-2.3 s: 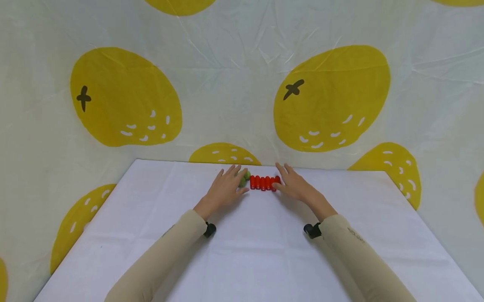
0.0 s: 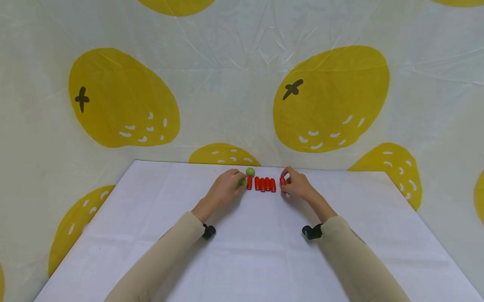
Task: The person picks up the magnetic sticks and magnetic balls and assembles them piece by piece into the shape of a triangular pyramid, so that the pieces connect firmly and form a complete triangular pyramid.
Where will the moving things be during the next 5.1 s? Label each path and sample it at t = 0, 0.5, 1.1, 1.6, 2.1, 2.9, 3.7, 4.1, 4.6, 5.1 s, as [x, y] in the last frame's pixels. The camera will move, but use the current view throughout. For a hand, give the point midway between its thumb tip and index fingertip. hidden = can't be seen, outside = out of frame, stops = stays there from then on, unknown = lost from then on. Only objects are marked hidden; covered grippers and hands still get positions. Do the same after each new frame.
green magnetic ball: [244, 182] [241, 188] [240, 202] [239, 216] [235, 222] [235, 225] [231, 230] stops
red magnetic stick: [283, 183] [282, 188] [275, 201] [266, 215] [257, 222] [248, 228] [245, 233] stops
left hand: [249, 184] [247, 188] [246, 202] [245, 215] [242, 222] [241, 226] [237, 231] stops
right hand: [286, 183] [285, 189] [278, 203] [270, 217] [262, 223] [253, 230] [252, 233] [256, 224] [253, 196] [238, 184]

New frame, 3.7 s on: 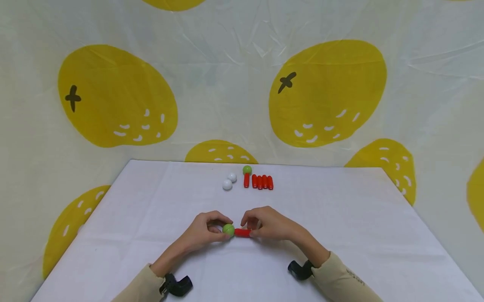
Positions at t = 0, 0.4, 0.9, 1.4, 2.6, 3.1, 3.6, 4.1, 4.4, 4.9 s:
white magnetic ball: [227, 185] [227, 185] [227, 185] [227, 185] [230, 192] [238, 195] [251, 208] [259, 222] [260, 229] [259, 230]
right hand: [250, 232] [254, 223] [251, 195] [236, 183] [234, 192] [241, 196] [253, 210] [262, 224] [263, 231] [261, 233]

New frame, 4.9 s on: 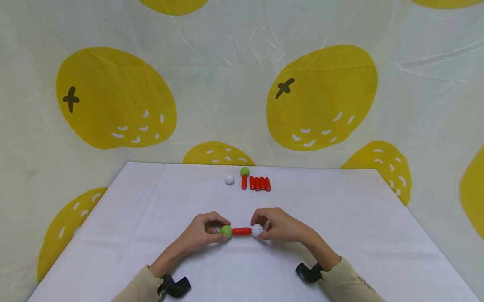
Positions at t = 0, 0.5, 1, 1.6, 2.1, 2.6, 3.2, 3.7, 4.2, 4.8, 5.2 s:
right hand: [259, 233] [259, 234] [259, 233] [259, 231] [260, 227] [260, 221] [266, 198] [272, 178] [271, 182] stops

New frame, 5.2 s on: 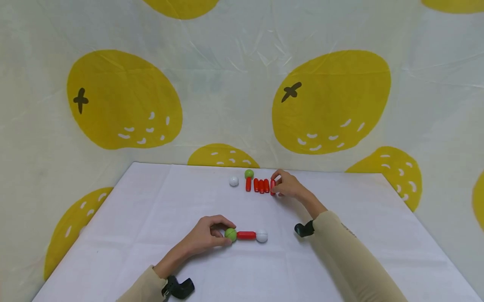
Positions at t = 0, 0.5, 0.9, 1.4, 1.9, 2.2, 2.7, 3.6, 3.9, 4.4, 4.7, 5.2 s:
red magnetic stick: [273, 187] [275, 189] [271, 193] [263, 208] [256, 218] [256, 219] stops
right hand: [276, 185] [279, 184] [275, 189] [266, 205] [259, 216] [258, 217] [258, 220] [258, 221] [258, 220] [256, 205] [250, 192] [239, 180]

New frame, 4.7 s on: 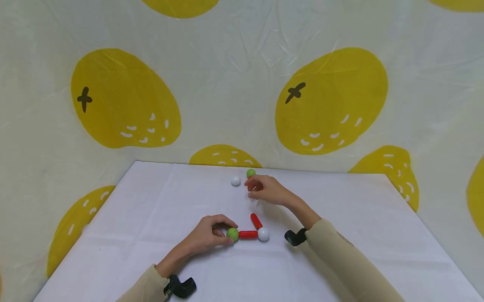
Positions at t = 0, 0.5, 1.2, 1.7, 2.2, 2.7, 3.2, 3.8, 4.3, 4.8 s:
white magnetic ball: [236, 181] [236, 181] [235, 184] [235, 190] [238, 191] [242, 194] [249, 207] [248, 211] stops
right hand: [252, 191] [241, 180] [237, 184] [237, 191] [240, 191] [243, 194] [250, 207] [249, 212] [248, 216] [249, 216]

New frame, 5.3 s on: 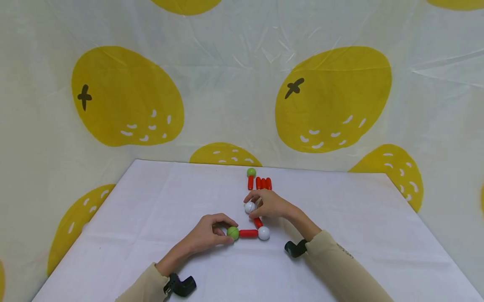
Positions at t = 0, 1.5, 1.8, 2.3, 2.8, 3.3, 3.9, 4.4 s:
red magnetic stick: [268, 184] [268, 184] [268, 184] [269, 185] [270, 185] [271, 186] [268, 189] [256, 197]
right hand: [251, 211] [268, 186] [275, 178] [273, 181] [274, 183] [277, 181] [273, 184] [261, 192]

